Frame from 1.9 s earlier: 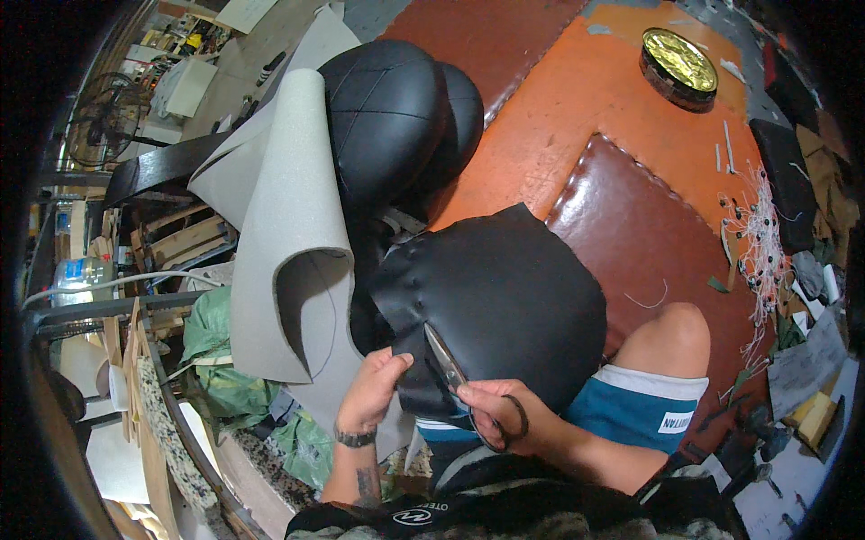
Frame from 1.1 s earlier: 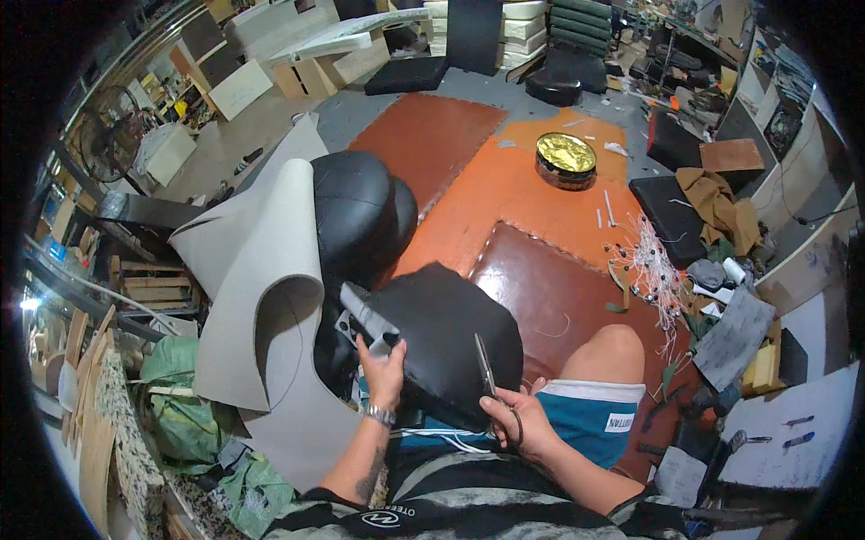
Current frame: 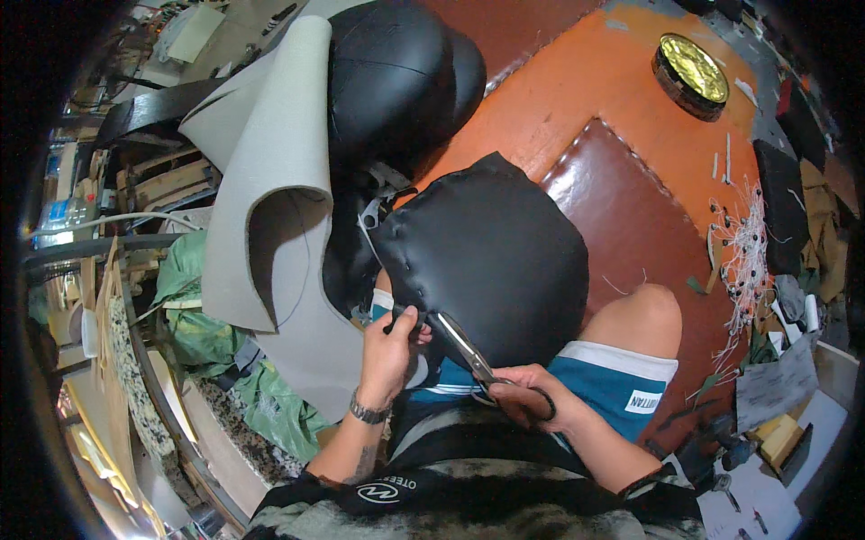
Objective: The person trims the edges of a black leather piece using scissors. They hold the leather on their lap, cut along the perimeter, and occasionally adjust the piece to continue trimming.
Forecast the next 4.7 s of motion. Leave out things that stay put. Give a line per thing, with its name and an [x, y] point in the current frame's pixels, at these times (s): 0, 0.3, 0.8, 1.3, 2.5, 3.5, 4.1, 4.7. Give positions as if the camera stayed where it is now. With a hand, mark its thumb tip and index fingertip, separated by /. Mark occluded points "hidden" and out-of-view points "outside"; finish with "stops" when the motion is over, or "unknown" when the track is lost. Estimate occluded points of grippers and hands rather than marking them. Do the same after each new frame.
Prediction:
black leather cushion: [484, 263] [481, 260] [479, 257] [480, 257] [487, 270] [492, 287] [490, 279] [490, 278]
metal scissors: [485, 374] [484, 375] [473, 368] [461, 361] [499, 345] [501, 390] [490, 391] [482, 390]
left hand: [411, 306]/[423, 316] [413, 325]/[429, 325] [421, 335]/[434, 323] [418, 334]/[435, 323] [390, 251]/[408, 246] [426, 338]/[430, 338] [413, 340]/[430, 344] [417, 343]/[431, 340]
right hand: [490, 386]/[475, 389] [486, 386]/[475, 392] [476, 382]/[464, 382] [461, 373]/[459, 384] [492, 359]/[484, 355] [505, 402]/[488, 396] [500, 398]/[489, 409] [490, 401]/[474, 403]

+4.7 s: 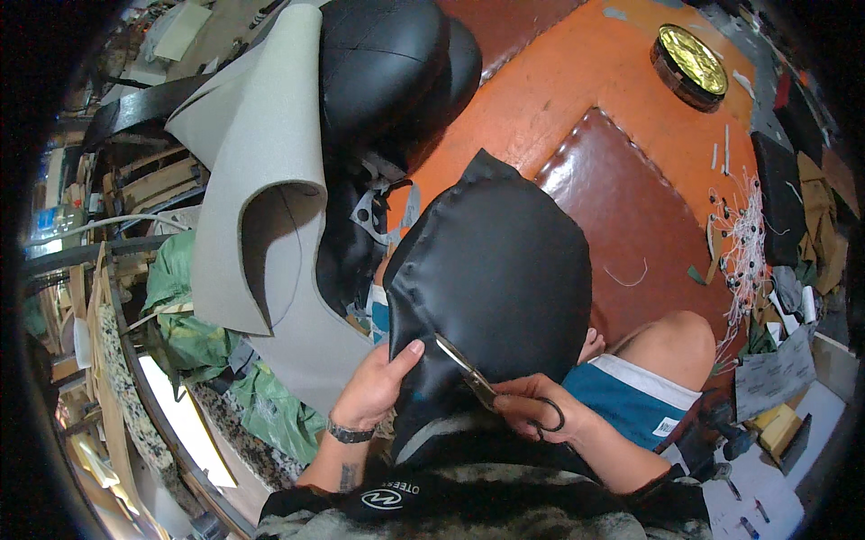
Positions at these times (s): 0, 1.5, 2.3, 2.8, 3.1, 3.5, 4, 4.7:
black leather cushion: [492, 273] [497, 271] [496, 296] [490, 295] [495, 292] stops
metal scissors: [487, 389] [455, 370] [521, 384] [508, 420] [504, 418] [493, 413] [490, 412] [484, 408]
black leather offcut: [419, 375] [371, 322] hidden hidden hidden hidden hidden hidden
left hand: [418, 343]/[431, 338] [363, 315]/[376, 303] [443, 343]/[399, 299] [443, 389]/[403, 367] [430, 383]/[435, 375] [431, 389]/[442, 372] stops
right hand: [496, 400]/[478, 402] [461, 378]/[458, 397] [509, 408]/[507, 374] [516, 439]/[499, 434] [511, 432]/[498, 433] [503, 428]/[488, 429] [498, 431]/[478, 421] [493, 417]/[471, 415]

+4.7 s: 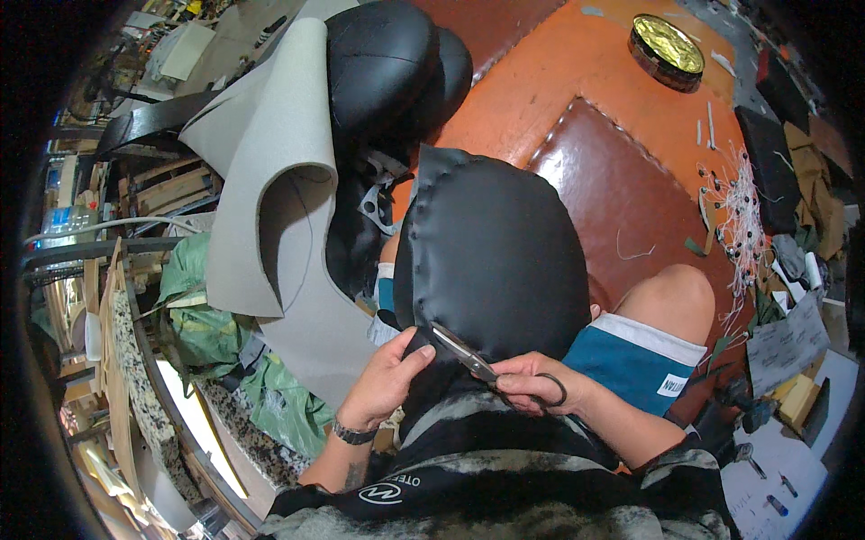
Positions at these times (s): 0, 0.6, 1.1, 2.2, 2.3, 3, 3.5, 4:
black leather cushion: [495, 259] [497, 260] [497, 262] [495, 262] [495, 261] [491, 262] [485, 260] [279, 314]
metal scissors: [488, 373] [476, 370] [484, 375] [457, 366] [456, 367] [432, 352] [437, 334] hidden
long black leather strip: hidden hidden [414, 360] [421, 371] [414, 364] [410, 375] [400, 349] [298, 288]
left hand: [431, 349]/[443, 334] [430, 348]/[440, 329] [402, 332]/[422, 317] [417, 346]/[432, 329] [402, 336]/[417, 319] [416, 351]/[426, 343] [389, 354]/[396, 346] [392, 520]/[432, 472]
right hand: [497, 380]/[476, 382] [485, 380]/[462, 379] [499, 376]/[469, 379] [461, 370]/[445, 380] [465, 370]/[443, 374] [434, 360]/[423, 364] [437, 340]/[433, 348] [621, 241]/[621, 241]

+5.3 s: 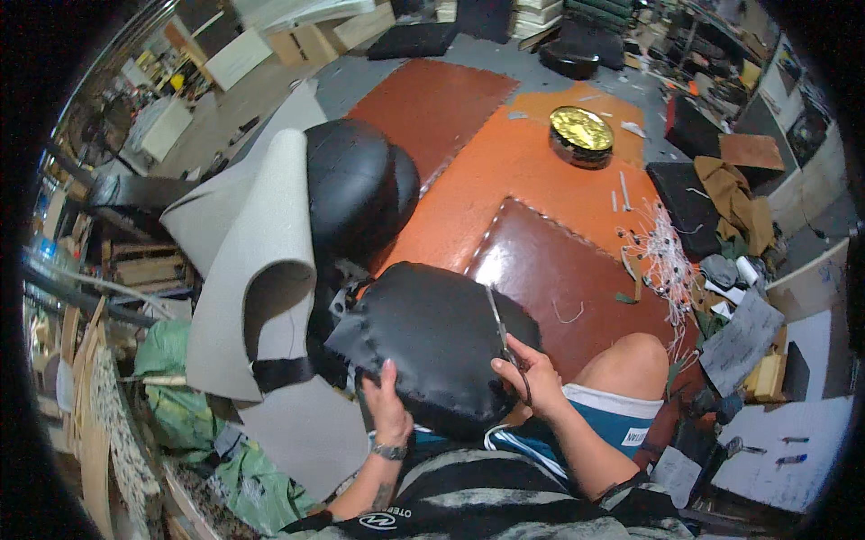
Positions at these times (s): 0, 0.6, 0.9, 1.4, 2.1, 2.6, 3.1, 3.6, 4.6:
metal scissors: [507, 348] [473, 408] [470, 426] [465, 428] [448, 424] [439, 424] [444, 421] [420, 419] [412, 416]
left hand: [387, 361]/[379, 348] [413, 394]/[389, 379] [360, 390]/[373, 403] [386, 385]/[391, 402] [379, 388]/[387, 403] [380, 389]/[388, 404] [388, 393]/[392, 405] [387, 393]/[389, 401] [369, 373]/[382, 390]
right hand: [494, 362]/[500, 334] [477, 427]/[456, 408] [487, 434]/[464, 435] [482, 430]/[463, 441] [457, 433]/[444, 438] [444, 435]/[431, 437] [450, 430]/[438, 436] [428, 428]/[410, 428] [413, 422]/[399, 423]

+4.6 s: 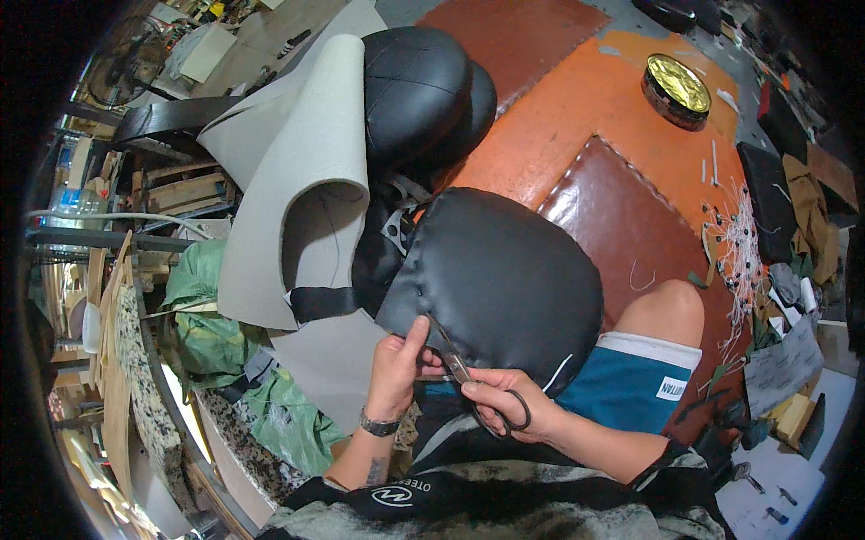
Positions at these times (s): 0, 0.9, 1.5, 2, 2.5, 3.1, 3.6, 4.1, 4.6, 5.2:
black leather cushion: [506, 289] [502, 296] [506, 290] [504, 263] [480, 257] [489, 286] stops
metal scissors: [464, 375] [441, 359] [570, 338] [528, 370] [525, 358] [533, 362] [483, 372] [444, 352] [436, 358] [411, 336]
left hand: [422, 318]/[432, 337] [415, 329]/[429, 326] [425, 240]/[429, 253] [481, 310]/[455, 281] [419, 258]/[395, 250] [424, 293]/[414, 268] [403, 298]/[399, 299] [388, 282]/[401, 286] [388, 287]/[400, 288] [390, 292]/[401, 291]
right hand: [464, 385]/[446, 379] [439, 366]/[431, 377] [554, 359]/[558, 333] [525, 396]/[519, 364] [520, 380]/[514, 347] [529, 392]/[515, 351] [484, 389]/[467, 354] [446, 364]/[422, 343] [437, 371]/[416, 356] [404, 355]/[396, 328]

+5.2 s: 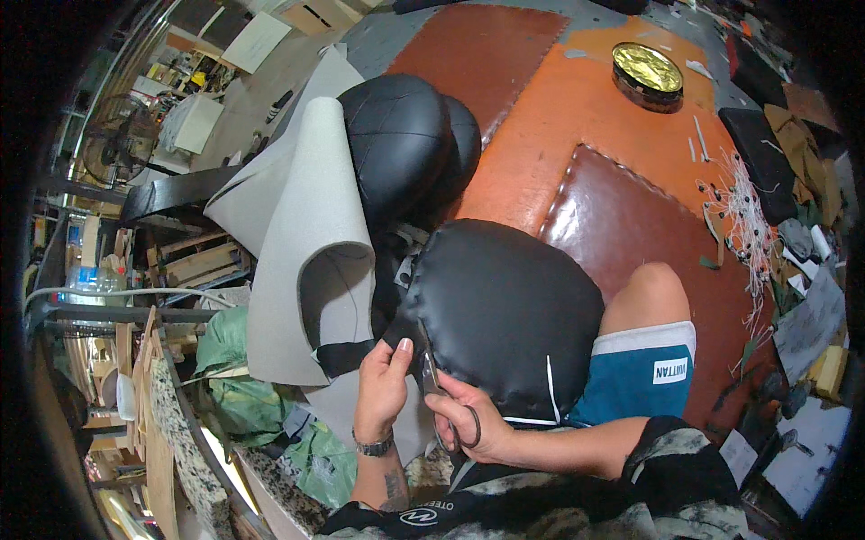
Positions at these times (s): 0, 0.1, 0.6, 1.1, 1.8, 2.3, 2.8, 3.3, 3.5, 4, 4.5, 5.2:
black leather cushion: [503, 317] [502, 317] [501, 317] [506, 317] [505, 315] [503, 316] [516, 311] [585, 284] [630, 284] [653, 301] [640, 249] [609, 269]
metal scissors: [432, 378] [433, 377] [440, 382] [435, 368] [427, 335] [734, 231] hidden hidden hidden hidden hidden hidden
triangular black leather scrap: [403, 332] [402, 331] [392, 325] [401, 328] [402, 328] [278, 344] stops
left hand: [407, 340]/[418, 337] [406, 340]/[417, 336] [398, 336]/[411, 332] [405, 344]/[411, 330] [404, 346]/[414, 331] [337, 352]/[357, 340] [465, 321]/[454, 298] [622, 330]/[560, 267] [650, 348]/[622, 296] [584, 341]/[582, 346] [582, 312]/[590, 320] [564, 272]/[539, 254]
right hand: [428, 397]/[418, 373] [428, 396]/[417, 373] [437, 394]/[421, 374] [427, 372]/[412, 358] [419, 336]/[411, 341] [712, 239]/[716, 228] [690, 427]/[694, 424] [784, 386]/[792, 381] [743, 303]/[732, 290] [727, 302]/[714, 308] [685, 294]/[718, 256] [657, 321]/[674, 301]

